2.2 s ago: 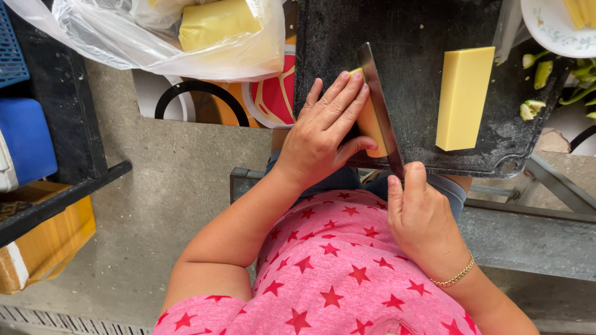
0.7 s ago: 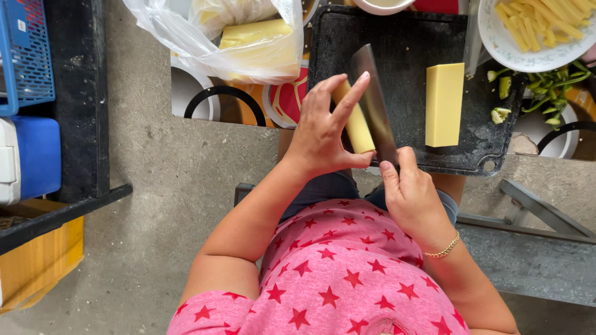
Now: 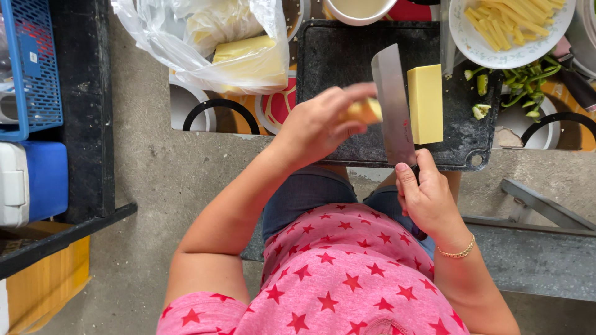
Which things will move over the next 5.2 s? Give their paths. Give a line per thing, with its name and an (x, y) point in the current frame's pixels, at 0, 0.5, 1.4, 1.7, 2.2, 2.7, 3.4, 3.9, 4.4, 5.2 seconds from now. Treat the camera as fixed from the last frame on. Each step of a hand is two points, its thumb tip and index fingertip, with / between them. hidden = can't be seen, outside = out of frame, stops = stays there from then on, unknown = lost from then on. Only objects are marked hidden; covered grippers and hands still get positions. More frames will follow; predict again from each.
cleaver knife with blue handle: (396, 116) (395, 120) (398, 123) (399, 123) (443, 112) (428, 116) (388, 111) (385, 110) stops
yellow cheese slab: (361, 112) (337, 106) (325, 83) stops
left hand: (362, 132)/(365, 99) (341, 92)/(329, 63) (377, 102)/(389, 88) (378, 102)/(391, 88) (384, 104)/(384, 97) (385, 98)/(384, 72) (379, 148)/(374, 86) (378, 133)/(372, 82) stops
right hand: (398, 165)/(402, 167) (410, 155)/(397, 154) (425, 163)/(402, 153) (427, 164)/(402, 156) (451, 166)/(430, 154) (418, 171)/(422, 166) (393, 161)/(404, 149) (394, 161)/(403, 155) stops

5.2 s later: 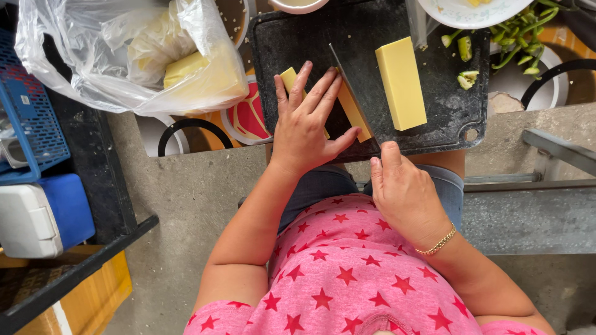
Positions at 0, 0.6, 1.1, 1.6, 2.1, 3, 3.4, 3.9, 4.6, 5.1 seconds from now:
left hand: (356, 129)/(338, 74) (353, 132)/(333, 79) (350, 133)/(330, 82) (351, 135)/(329, 82) (351, 136)/(327, 83) stops
right hand: (373, 160)/(383, 154) (370, 157)/(383, 145) (365, 163)/(376, 151) (365, 160)/(380, 149) (365, 164)/(378, 151) (362, 164)/(379, 154) (363, 162)/(378, 151) (360, 166)/(374, 154) (359, 163)/(373, 150) (360, 161)/(376, 149)

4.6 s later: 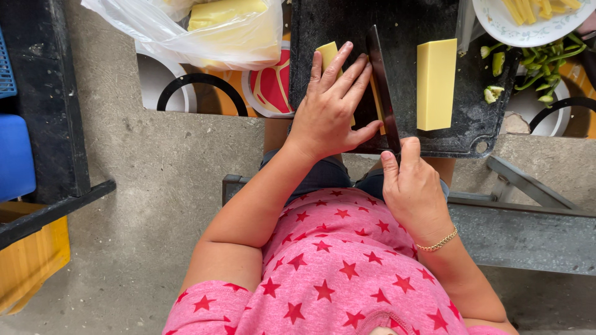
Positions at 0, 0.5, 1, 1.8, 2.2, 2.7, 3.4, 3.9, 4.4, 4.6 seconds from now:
cleaver knife with blue handle: (385, 97) (385, 95) (398, 93) (425, 92) (483, 89) (562, 111) (589, 118) (590, 116) stops
bunch of thin cheese strips: hidden hidden (381, 93) (395, 89) (396, 89) (396, 98) (388, 103) (383, 107) (388, 102) (399, 78)
left hand: (377, 124)/(367, 65) (378, 122)/(368, 64) (378, 105)/(367, 55) (396, 69)/(397, 59) (404, 74)/(401, 63) (382, 84)/(418, 74) (376, 87)/(377, 84) (369, 92)/(375, 86) (369, 101)/(381, 89) (382, 88)/(393, 78)
right hand: (385, 152)/(400, 142) (385, 150)/(401, 142) (397, 148)/(397, 149) (428, 148)/(417, 141) (463, 151)/(456, 140) (517, 175)/(514, 162) (542, 174)/(534, 166) stops

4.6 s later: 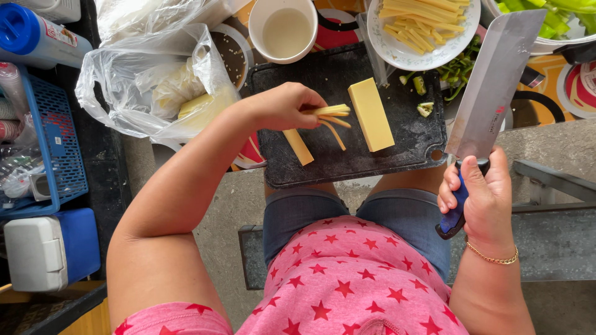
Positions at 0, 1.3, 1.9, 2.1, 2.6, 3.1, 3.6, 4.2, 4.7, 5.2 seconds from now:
cleaver knife with blue handle: (488, 99) (541, 130) (434, 121) (352, 131) (309, 128) (308, 126) (306, 126) (306, 124) (303, 127) (302, 132)
yellow cheese slab: (296, 142) (296, 142) (296, 142) (296, 142) (301, 130) (305, 131) (307, 127) (302, 129) (299, 131) (292, 137)
bunch of thin cheese strips: (329, 114) (428, 3) hidden hidden hidden hidden hidden hidden hidden hidden
left hand: (315, 125)/(327, 115) (398, 13)/outside (316, 85)/(327, 67) (292, 145)/(279, 109) (315, 153)/(289, 107) (317, 153)/(292, 105) (320, 152)/(294, 106) unknown
right hand: (472, 158)/(469, 155) (506, 182)/(505, 184) (427, 180)/(428, 177) (367, 183)/(371, 180) (329, 176)/(340, 169) (327, 172)/(336, 166) (327, 174)/(338, 170) (327, 173)/(338, 169) (321, 173)/(331, 165) (317, 176)/(327, 167)

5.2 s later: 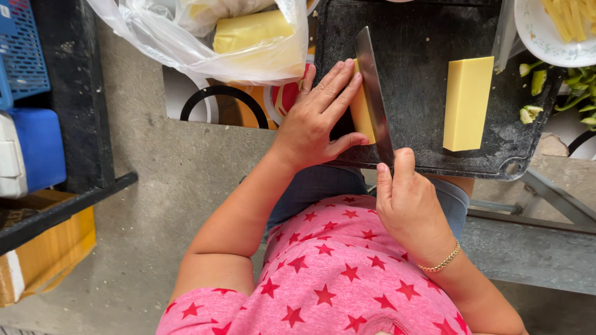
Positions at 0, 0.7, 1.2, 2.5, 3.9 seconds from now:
cleaver knife with blue handle: (376, 104) (376, 104) (375, 97) (446, 114) (430, 131)
yellow cheese slab: (362, 108) (358, 106) (359, 104) (375, 120) (367, 82)
left hand: (367, 139)/(358, 73) (365, 140)/(357, 74) (366, 137)/(358, 73) (372, 134)/(393, 123) (399, 104)/(422, 81)
right hand: (380, 166)/(395, 158) (376, 163)/(391, 156) (373, 156)/(385, 152) (429, 172)/(433, 166) (424, 192)/(449, 178)

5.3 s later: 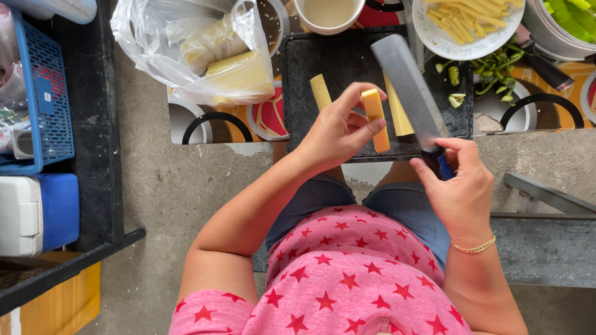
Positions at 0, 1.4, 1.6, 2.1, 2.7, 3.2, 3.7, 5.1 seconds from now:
cleaver knife with blue handle: (414, 100) (367, 93) (363, 94) (364, 96) (361, 96) (358, 100) (363, 102) (364, 104)
yellow cheese slice: (376, 120) (359, 104) (360, 106) (359, 106) (358, 104) (357, 105) (353, 108) (351, 108)
left hand: (380, 123)/(380, 101) (363, 127)/(349, 83) (361, 122)/(350, 81) (362, 123)/(351, 82) (363, 124)/(348, 79) (362, 126)/(346, 80) (359, 128)/(343, 83) (358, 128)/(340, 82)
right hand: (414, 161)/(443, 140) (378, 151)/(388, 118) (376, 152)/(383, 128) (377, 152)/(383, 130) (375, 152)/(384, 128) (370, 156)/(387, 123) (373, 153)/(392, 119) (371, 153)/(392, 117)

